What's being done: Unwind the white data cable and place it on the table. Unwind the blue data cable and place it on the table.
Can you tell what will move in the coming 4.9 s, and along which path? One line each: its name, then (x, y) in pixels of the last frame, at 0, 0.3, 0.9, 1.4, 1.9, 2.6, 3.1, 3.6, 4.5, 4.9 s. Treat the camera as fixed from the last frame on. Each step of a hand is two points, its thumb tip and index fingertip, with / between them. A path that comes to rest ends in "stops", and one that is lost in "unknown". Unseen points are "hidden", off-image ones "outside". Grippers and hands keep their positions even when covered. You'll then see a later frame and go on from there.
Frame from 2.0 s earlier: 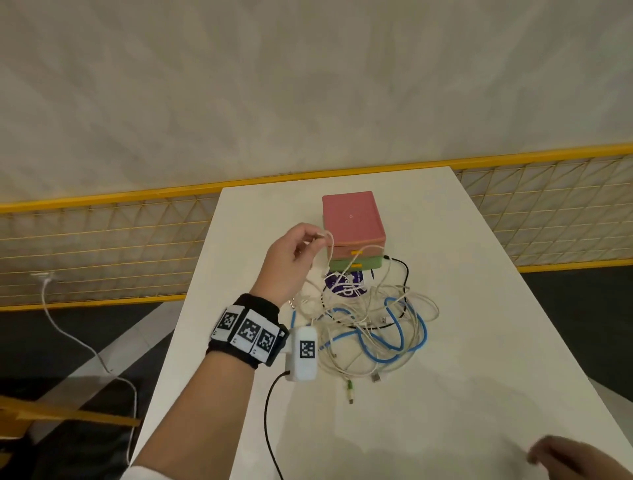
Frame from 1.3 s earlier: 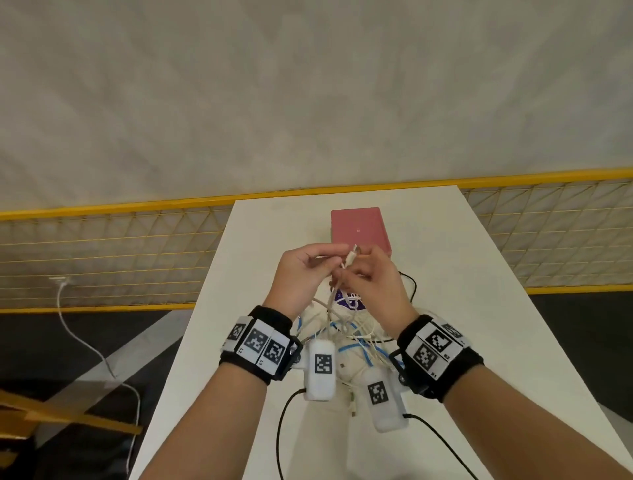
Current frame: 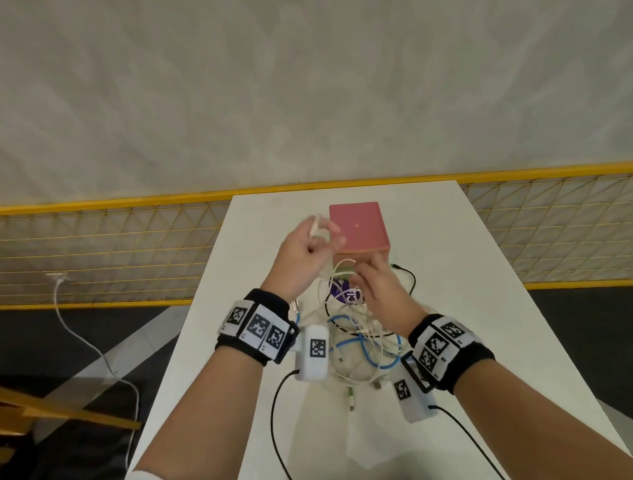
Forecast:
white data cable: (336, 265) (353, 260) (353, 260) (298, 256) (353, 271) (301, 275) (355, 297) (304, 275) (274, 264) (278, 287)
blue data cable: (366, 346) (366, 346) (366, 346) (366, 346) (366, 346) (366, 346) (366, 346) (366, 346) (350, 324) (293, 310)
left hand: (340, 235)/(337, 234) (346, 248)/(330, 264) (369, 255)/(356, 262) (363, 257)/(361, 227) (323, 230)/(328, 202) (358, 290)/(378, 273) (349, 289)/(337, 304) (267, 252)/(256, 205) (258, 278)/(264, 282) (267, 265)/(282, 272)
right hand: (354, 276)/(351, 282) (364, 276)/(364, 288) (364, 260)/(360, 272) (358, 270)/(348, 280) (371, 285)/(373, 300) (379, 287)/(377, 299) (370, 304)/(368, 309) (338, 292)/(323, 289) (293, 334)/(301, 325) (319, 281)/(317, 300)

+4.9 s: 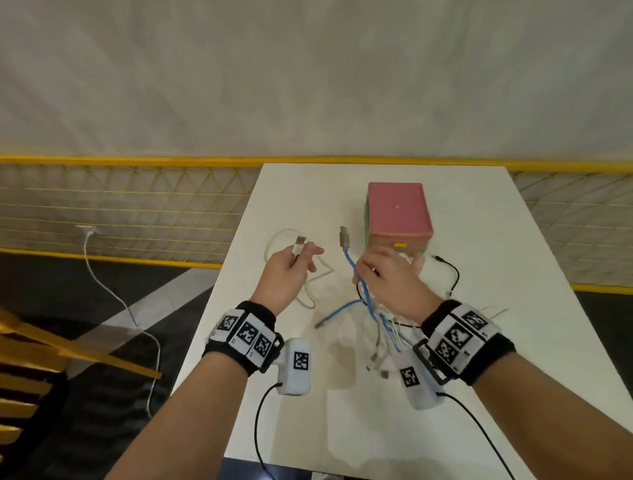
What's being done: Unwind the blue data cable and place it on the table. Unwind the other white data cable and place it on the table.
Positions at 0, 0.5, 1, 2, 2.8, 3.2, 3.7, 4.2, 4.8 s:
white data cable: (318, 265) (358, 263) (309, 224) hidden hidden hidden hidden (330, 327) (323, 330)
blue data cable: (371, 302) (412, 327) (462, 321) (438, 252) (443, 240) (386, 297) (368, 284) (324, 244) (320, 244)
white data cable: hidden hidden hidden hidden hidden hidden hidden (381, 313) (398, 303)
left hand: (309, 241)/(323, 249) (357, 185)/(361, 210) (412, 263)/(414, 251) (370, 240)/(395, 203) (369, 227)/(394, 210) (375, 261)/(399, 260) (355, 239)/(341, 198) (354, 245)/(348, 249) (351, 253)/(349, 256)
right hand: (362, 263)/(358, 283) (373, 271)/(377, 291) (422, 254)/(410, 256) (456, 283)/(451, 297) (434, 270)/(432, 282) (427, 273)/(422, 272) (391, 248)/(369, 233) (381, 305)/(383, 311) (400, 272)/(397, 270)

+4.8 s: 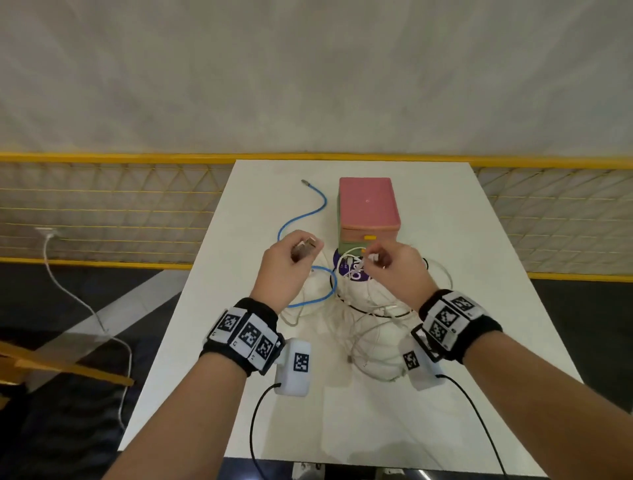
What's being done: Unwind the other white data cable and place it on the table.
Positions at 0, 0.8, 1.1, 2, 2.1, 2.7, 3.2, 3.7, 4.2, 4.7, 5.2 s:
blue data cable: (282, 233) (288, 238) (339, 245) (333, 278) (290, 237) stops
white data cable: (366, 292) (373, 276) (358, 258) (388, 252) (391, 261) (396, 256) (394, 251) (393, 256) (387, 248) (362, 248) (392, 250)
left hand: (319, 245)/(318, 247) (382, 220)/(386, 212) (359, 177)/(348, 177) (360, 212)/(342, 165) (383, 247)/(390, 205) (387, 244)/(396, 238) (381, 242)/(404, 218) (358, 242)/(371, 233) (356, 236)/(378, 203) (346, 229)/(364, 189) (365, 259)/(377, 258)
right hand: (368, 263)/(365, 260) (382, 242)/(377, 232) (370, 265)/(375, 287) (407, 258)/(410, 278) (398, 252)/(396, 270) (401, 254)/(399, 267) (403, 258)/(398, 276) (422, 268)/(405, 246) (407, 266)/(394, 273) (425, 276)/(411, 281) (408, 264)/(404, 275)

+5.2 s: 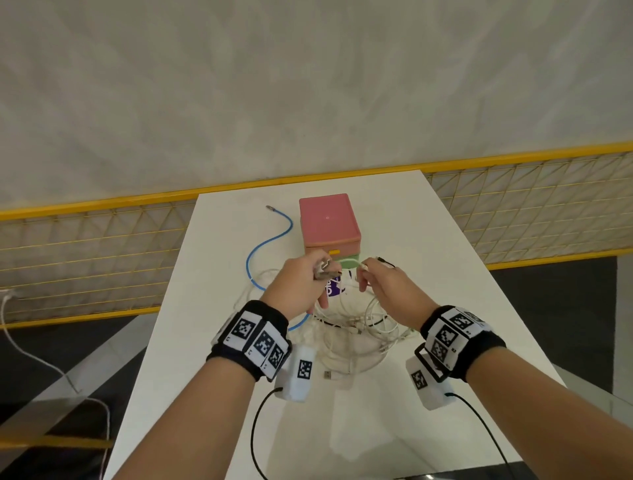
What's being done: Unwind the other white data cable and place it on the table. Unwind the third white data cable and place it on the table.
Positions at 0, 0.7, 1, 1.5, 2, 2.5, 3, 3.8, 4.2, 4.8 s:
blue data cable: (248, 262) (248, 257) (247, 266) (246, 270) (248, 268) (297, 303) (249, 270) (284, 295) (249, 264) (297, 295)
white data cable: (348, 261) (286, 236) (286, 242) (285, 245) (290, 237) (299, 221) (296, 229) (298, 223) (300, 220) (304, 217)
white data cable: (354, 371) (354, 371) (339, 368) (330, 330) (333, 312) (315, 288) (336, 267) (319, 249) (340, 260) (329, 250)
left hand: (324, 274)/(335, 271) (283, 249)/(282, 264) (296, 276)/(289, 283) (305, 280)/(302, 295) (330, 270)/(324, 280) (285, 223)/(284, 254) (329, 256)/(328, 269) (274, 210)/(268, 214) (323, 248)/(317, 248) (295, 224)/(289, 224)
right hand: (366, 273)/(364, 284) (343, 348)/(336, 352) (341, 384)/(335, 370) (329, 300)/(333, 311) (330, 283)/(323, 303) (330, 293)/(332, 311) (343, 267)/(342, 281) (358, 279)/(358, 294) (350, 270)/(348, 283) (359, 274)/(358, 289)

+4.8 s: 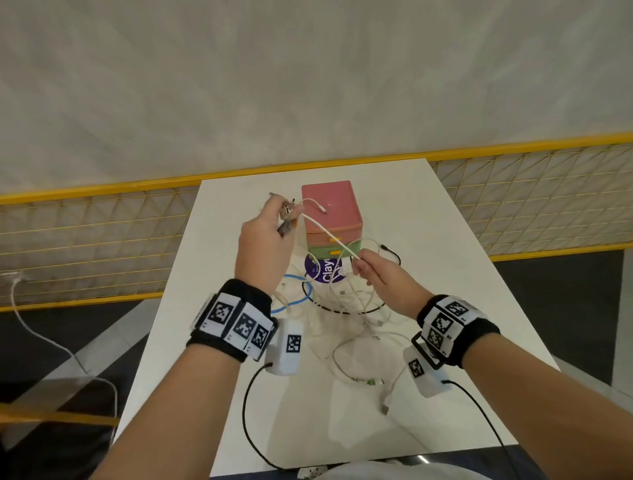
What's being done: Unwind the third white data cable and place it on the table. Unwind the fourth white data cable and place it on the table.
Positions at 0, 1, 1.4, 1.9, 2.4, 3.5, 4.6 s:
blue data cable: (297, 279) (249, 248) (247, 247) (248, 247) (248, 245) (249, 238) (248, 246)
white data cable: (305, 201) (290, 218) (287, 218) (289, 220) (290, 217) (295, 207) (292, 217)
white data cable: (329, 235) (332, 260) hidden hidden hidden hidden hidden
white data cable: (346, 368) (346, 368) (346, 368) (362, 323) (353, 281) (335, 252) (350, 267)
left hand: (295, 208)/(290, 208) (323, 264)/(319, 252) (315, 251)/(302, 258) (315, 258)/(303, 263) (346, 233)/(344, 234) (323, 246)/(303, 258) (350, 246)/(346, 228)
right hand: (359, 260)/(357, 275) (349, 265)/(331, 255) (382, 297)/(376, 302) (371, 284)/(370, 287) (351, 246)/(344, 220) (356, 257)/(356, 270) (363, 246)/(344, 252)

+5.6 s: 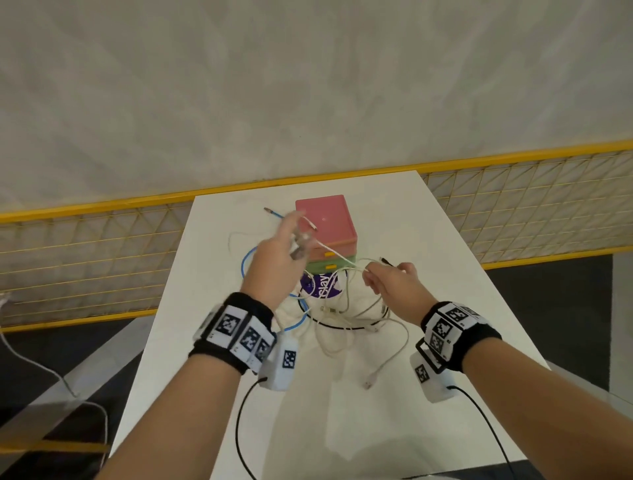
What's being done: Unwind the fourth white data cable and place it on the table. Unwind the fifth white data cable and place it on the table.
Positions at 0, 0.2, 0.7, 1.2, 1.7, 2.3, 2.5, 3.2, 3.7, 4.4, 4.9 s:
blue data cable: (244, 261) (243, 263) (244, 263) (245, 265) (244, 264) (245, 263) (245, 262) (246, 260) (244, 268) (286, 297) (292, 301)
white data cable: (302, 217) (287, 235) (286, 235) (294, 224) (287, 236) (287, 235) (287, 235) (293, 222) (287, 242) (292, 228) (295, 225)
white data cable: (336, 253) (341, 262) (313, 257) (343, 249) (361, 272) (353, 286) (351, 280) hidden hidden hidden hidden
white data cable: (404, 338) (404, 338) (404, 338) (404, 338) (404, 338) (404, 338) (404, 338) (404, 338) (361, 332) (312, 318) (343, 269)
left hand: (311, 241)/(310, 215) (333, 270)/(336, 264) (350, 269)/(341, 267) (325, 248)/(323, 211) (324, 271)/(320, 279) (352, 280)/(337, 289) (344, 270)/(333, 279) (305, 240)/(293, 256) (303, 279)/(298, 295) (268, 238)/(275, 266) (308, 256)/(294, 272)
right hand: (382, 275)/(372, 285) (367, 265)/(348, 269) (365, 270)/(346, 270) (382, 274)/(368, 281) (382, 297)/(379, 302) (365, 295)/(353, 285) (364, 300)/(362, 288) (357, 352)/(349, 343) (364, 356)/(354, 353) (329, 311)/(328, 323) (362, 257)/(363, 272)

